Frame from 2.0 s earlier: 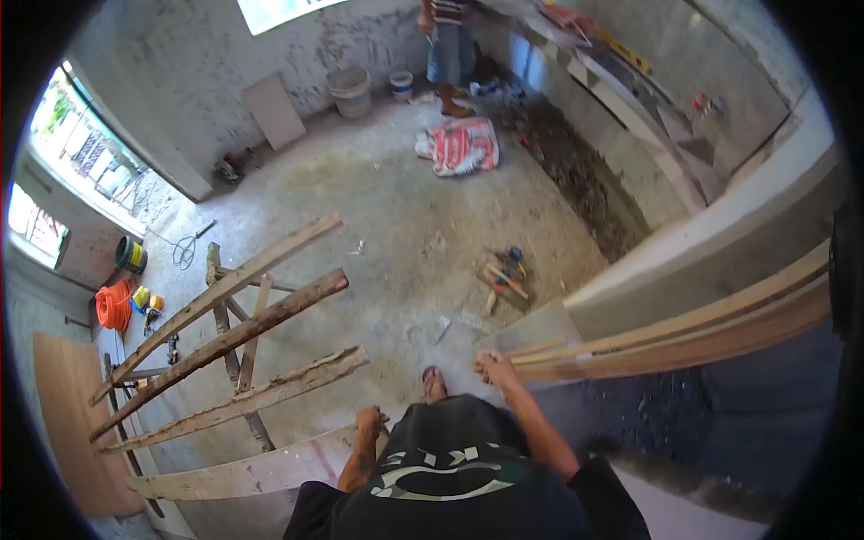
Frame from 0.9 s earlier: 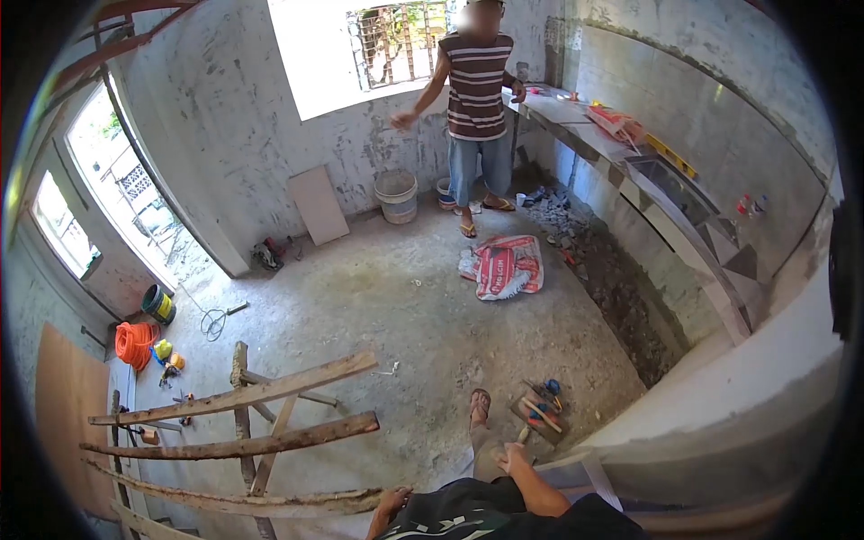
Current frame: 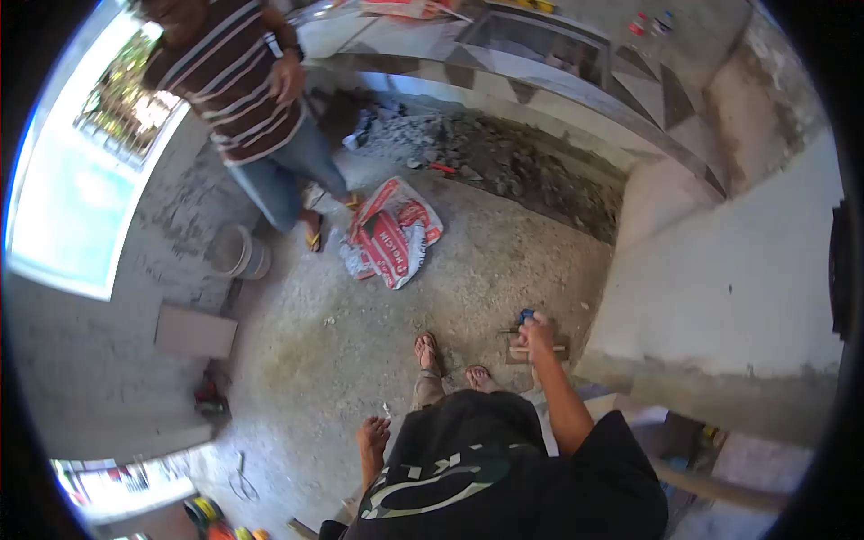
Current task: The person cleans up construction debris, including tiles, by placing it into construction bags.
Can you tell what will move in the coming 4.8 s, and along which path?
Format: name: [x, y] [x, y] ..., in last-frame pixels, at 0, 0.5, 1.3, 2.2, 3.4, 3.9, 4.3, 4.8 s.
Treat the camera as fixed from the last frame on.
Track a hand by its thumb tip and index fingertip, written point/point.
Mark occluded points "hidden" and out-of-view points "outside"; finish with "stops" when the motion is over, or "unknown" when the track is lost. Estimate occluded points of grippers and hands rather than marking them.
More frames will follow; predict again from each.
folded red and white cement sack: [386, 247] [386, 247] [386, 247] [386, 247] [386, 247] [386, 247] [386, 247] [387, 226]
left hand: [370, 416]/[378, 414] [360, 288]/[361, 291] [456, 183]/[451, 183] [518, 154]/[513, 151] [528, 181]/[534, 175] [508, 171]/[511, 167] [430, 178]/[422, 170] [443, 206]/[425, 200]
right hand: [528, 321]/[533, 313] [601, 219]/[614, 215] [618, 113]/[633, 104] [630, 153]/[641, 147] [569, 179]/[579, 178] [567, 176]/[577, 175] [558, 176]/[568, 173] [549, 180]/[558, 175]

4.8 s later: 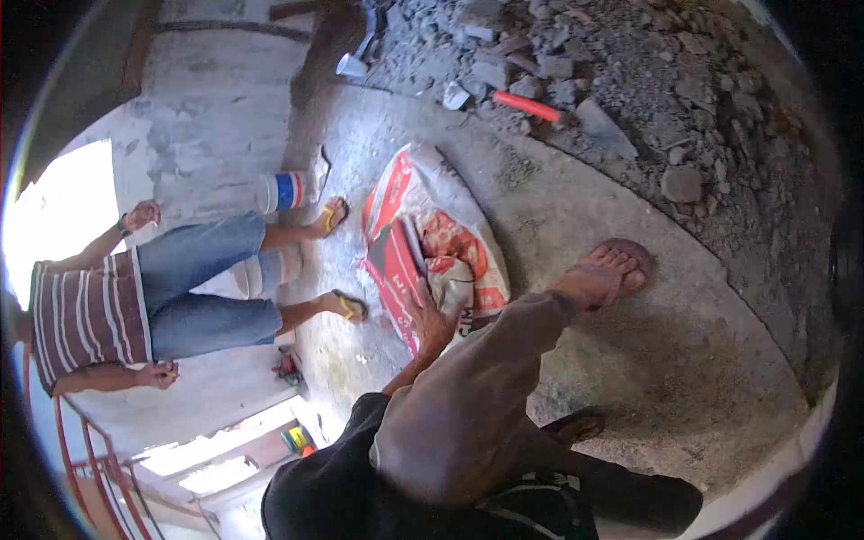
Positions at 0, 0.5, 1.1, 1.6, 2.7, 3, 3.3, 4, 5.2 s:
large white and orange cement sack: [445, 229] [445, 229] [449, 227] [466, 177] [733, 425] [725, 417] [733, 445] [706, 503] [701, 492]
folded red and white cement sack: [412, 283] [414, 274] [418, 282] [351, 176] hidden hidden hidden hidden hidden
left hand: [502, 294]/[462, 269] [543, 275]/[537, 239] [405, 252]/[396, 231] [379, 138]/[383, 119] [744, 340]/[783, 326] [741, 322]/[750, 331] [813, 351]/[816, 357] [723, 485]/[732, 502] [711, 501]/[731, 494]
right hand: [793, 356]/[819, 347] [725, 330]/[748, 316] [508, 257]/[502, 253] [554, 169]/[556, 164] [677, 414]/[695, 422] [654, 386]/[682, 404] [646, 501]/[644, 501] outside outside

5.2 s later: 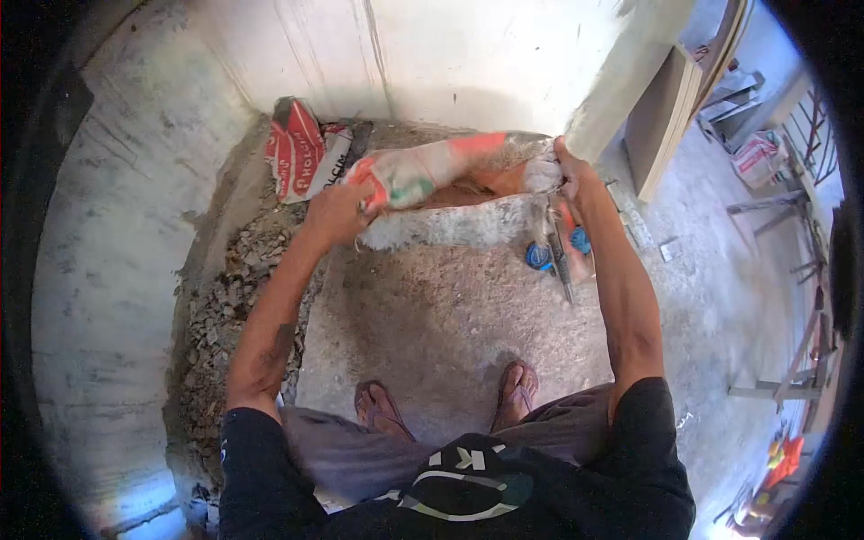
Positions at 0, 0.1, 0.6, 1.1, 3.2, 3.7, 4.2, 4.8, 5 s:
large white and orange cement sack: [452, 186] [446, 189] [414, 210] [403, 160] [404, 177] [449, 192] [422, 166] [363, 130] [374, 159]
left hand: [380, 212]/[371, 196] [372, 226]/[369, 218] [287, 119]/[309, 116] [352, 106]/[350, 108] [371, 121]/[355, 92] [434, 166]/[439, 156] [263, 62]/[300, 52] [206, 121]/[230, 110] [234, 176]/[227, 162]
right hand: [556, 137]/[542, 155] [549, 131]/[536, 147] [507, 220]/[495, 212] [525, 133]/[514, 191] [478, 85]/[472, 75] [523, 107]/[495, 109] [544, 126]/[521, 132] [499, 118]/[479, 106] [461, 81]/[433, 71]

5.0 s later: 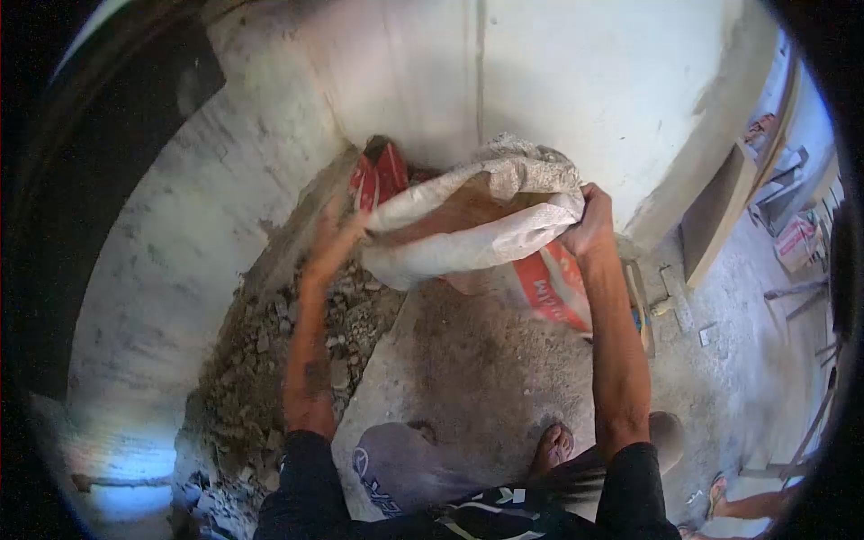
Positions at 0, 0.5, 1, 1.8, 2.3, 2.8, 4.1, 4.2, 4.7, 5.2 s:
large white and orange cement sack: [486, 236] [534, 271] [494, 244] [493, 262] [510, 265] [517, 263] [508, 280] [522, 272] [499, 297] [490, 295]
left hand: [373, 221]/[360, 205] [491, 212]/[496, 222] [392, 134]/[425, 137] [468, 233]/[435, 205] [426, 231]/[437, 227] [462, 254]/[467, 254] [497, 284]/[497, 273] [482, 290]/[480, 280] [334, 441]/[314, 434] [321, 469]/[307, 455]
right hand: [576, 191]/[559, 180] [612, 228]/[654, 215] [639, 267]/[619, 248] [551, 211]/[535, 223] [601, 238]/[572, 232] [595, 233]/[571, 237] [513, 272]/[504, 255] [533, 261]/[521, 246] [474, 283]/[458, 265] [441, 377]/[428, 367]

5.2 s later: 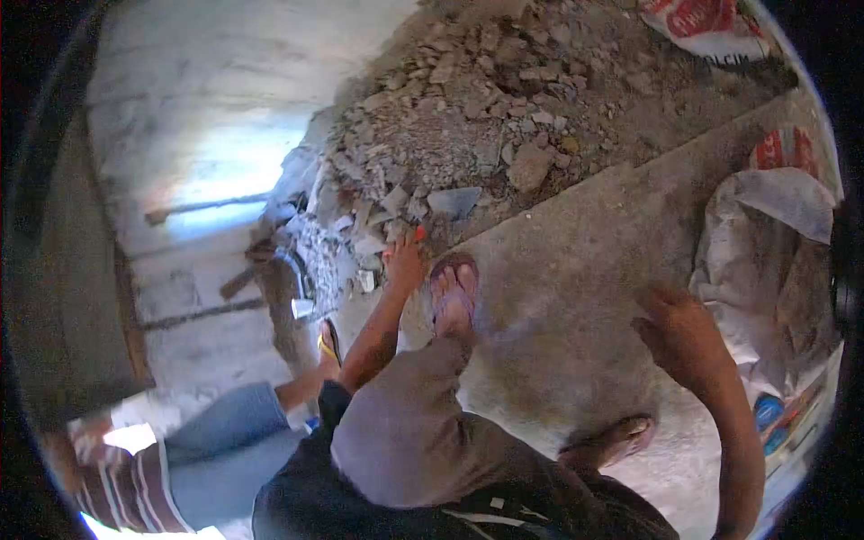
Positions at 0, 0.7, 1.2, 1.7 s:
flat broken tile piece: hidden [486, 101] [440, 85] [522, 98]
left hand: [421, 252]/[415, 228] [464, 104]/[494, 88] [424, 92]/[427, 71] [493, 83]/[505, 77]
right hand: [653, 320]/[653, 284] [514, 194]/[532, 143] [473, 161]/[495, 114] [755, 342]/[776, 366]

